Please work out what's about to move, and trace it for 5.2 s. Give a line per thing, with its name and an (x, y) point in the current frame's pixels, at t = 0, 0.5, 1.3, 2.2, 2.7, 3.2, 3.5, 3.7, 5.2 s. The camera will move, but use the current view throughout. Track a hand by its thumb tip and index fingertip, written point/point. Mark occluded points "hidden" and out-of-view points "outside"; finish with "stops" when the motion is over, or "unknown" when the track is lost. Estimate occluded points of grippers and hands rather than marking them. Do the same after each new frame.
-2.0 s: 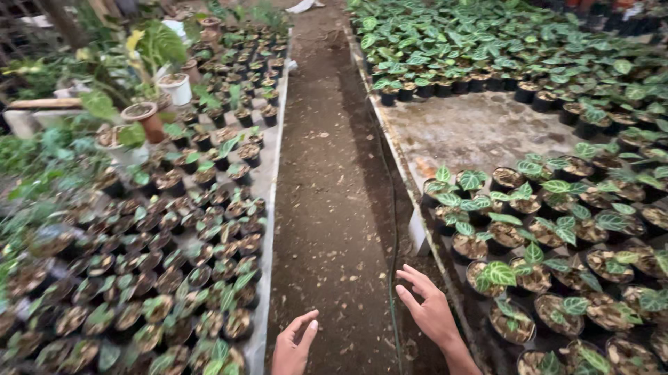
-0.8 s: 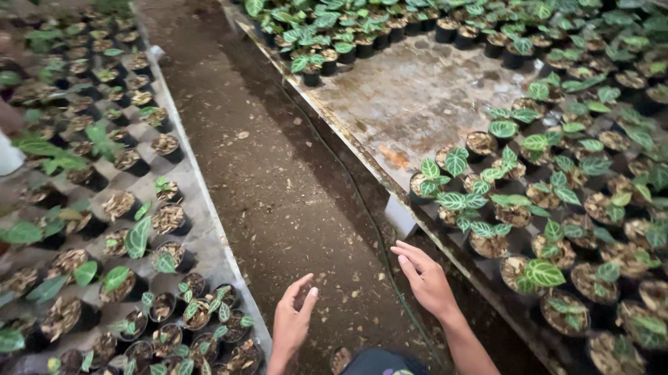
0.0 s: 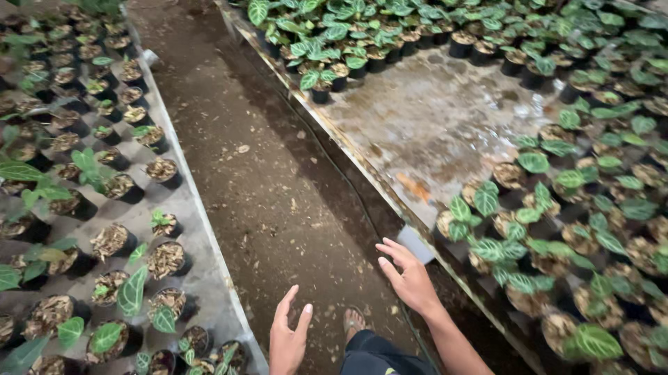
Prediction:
black pot with three-leaved veined plant: (318, 86) (318, 86) (318, 86) (318, 86) (318, 86) (318, 86) (318, 86) (318, 86) (316, 108)
left hand: (309, 307)/(295, 287) (317, 233)/(304, 219) (331, 166)/(333, 153) (320, 152)/(326, 144) (336, 128)/(338, 121) (334, 117)/(335, 113) (322, 104)/(322, 100) (314, 90)/(315, 86) (283, 89)/(286, 84)
right hand: (381, 262)/(378, 245) (375, 198)/(369, 188) (392, 183)/(396, 178) (381, 180)/(383, 179) (396, 143)/(395, 142) (389, 125)/(387, 125) (372, 111)/(371, 112) (358, 101)/(358, 102) (321, 119)/(323, 123)

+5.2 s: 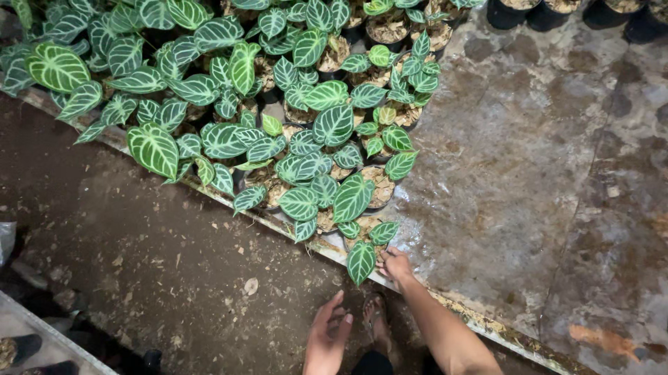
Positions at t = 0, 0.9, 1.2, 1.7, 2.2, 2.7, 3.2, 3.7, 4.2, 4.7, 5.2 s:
black pot with three-leaved veined plant: (365, 237) (450, 269) (530, 309) (605, 369) outside outside outside stops
left hand: (349, 319)/(340, 294) (423, 320)/(421, 296) (499, 348)/(496, 321) outside/(581, 362) outside/(583, 365) outside/(589, 364) outside/(595, 362) (578, 360)/(573, 335) (427, 266)/(425, 259) (361, 216)/(360, 217) (364, 211)/(353, 207)
right hand: (380, 249)/(380, 245) (466, 288)/(460, 283) (533, 332)/(529, 324) outside outside outside outside outside/(614, 369) (508, 264)/(501, 259) (403, 208)/(401, 205) (381, 208)/(384, 203)

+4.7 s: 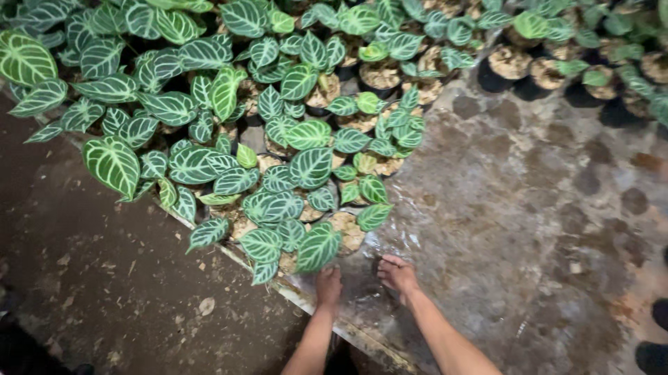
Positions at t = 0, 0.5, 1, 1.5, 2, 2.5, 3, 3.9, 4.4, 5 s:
black pot with two-leaved veined plant: (343, 232) (346, 235) (381, 248) (472, 298) (556, 357) outside outside outside stops
left hand: (338, 265)/(337, 262) (342, 257)/(331, 249) (367, 266)/(356, 254) (437, 304)/(435, 298) (508, 348)/(506, 346) outside outside (501, 374)/(503, 355) (448, 312)/(445, 299) (390, 250)/(385, 239)
right hand: (383, 262)/(381, 258) (360, 257)/(364, 249) (390, 270)/(390, 261) (465, 320)/(468, 314) outside/(532, 369) outside outside outside (525, 347)/(518, 335) (452, 261)/(446, 254)

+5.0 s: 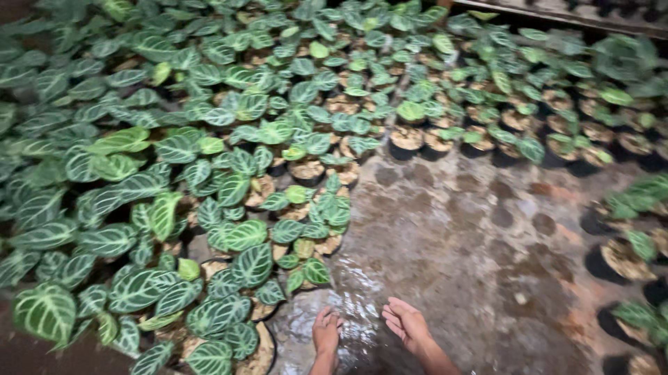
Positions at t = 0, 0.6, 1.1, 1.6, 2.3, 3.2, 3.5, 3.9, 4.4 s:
black pot with green and yellowish leaves: (305, 269) (305, 269) (306, 257) (298, 256) (302, 265) (379, 298) (425, 317) (491, 328) (553, 323)
left hand: (337, 309)/(331, 300) (314, 294)/(311, 289) (313, 296)/(308, 285) (301, 289)/(295, 282) (301, 295)/(295, 288) (362, 316)/(360, 307) (399, 331)/(395, 323) (447, 334)/(445, 325) (470, 337)/(474, 335)
right hand: (393, 303)/(388, 297) (345, 271)/(342, 264) (332, 266)/(329, 263) (326, 270)/(329, 264) (330, 282)/(328, 269) (399, 318)/(395, 312) (444, 337)/(437, 332) (495, 343)/(487, 338) (547, 343)/(541, 336)

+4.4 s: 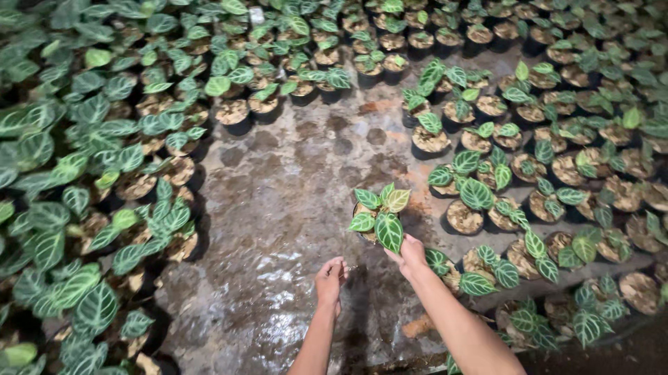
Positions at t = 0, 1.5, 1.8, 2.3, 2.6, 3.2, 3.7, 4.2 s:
black pot with green and yellowish leaves: (376, 220) (427, 230) (427, 228) (434, 233) stops
left hand: (338, 262)/(342, 258) (379, 250)/(381, 249) (378, 248)/(381, 247) (367, 255)/(370, 253) (358, 257)/(359, 253) (302, 272)/(301, 267) (232, 283)/(234, 279) (190, 274)/(191, 271)
right hand: (395, 235)/(391, 232) (440, 239)/(437, 235) (435, 235)/(437, 233) (451, 231)/(452, 226) (443, 226)/(441, 218) (380, 223)/(377, 215) (294, 230)/(294, 225) (237, 237)/(238, 235)

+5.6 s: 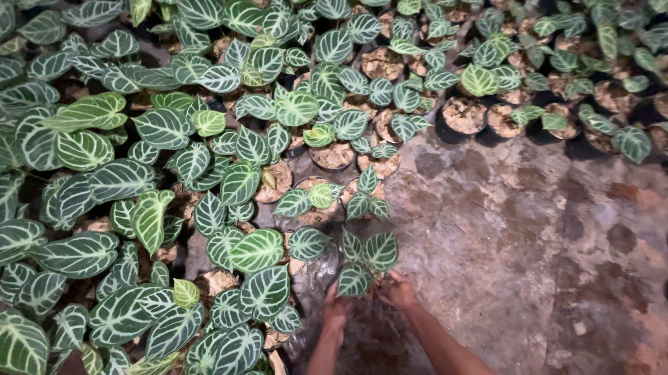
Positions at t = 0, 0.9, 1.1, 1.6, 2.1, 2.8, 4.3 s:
black pot with silver-veined leafy plant: (366, 267) outside outside outside outside outside outside
left hand: (349, 290)/(343, 276) outside outside outside outside outside outside
right hand: (376, 277)/(373, 265) outside outside outside outside outside outside

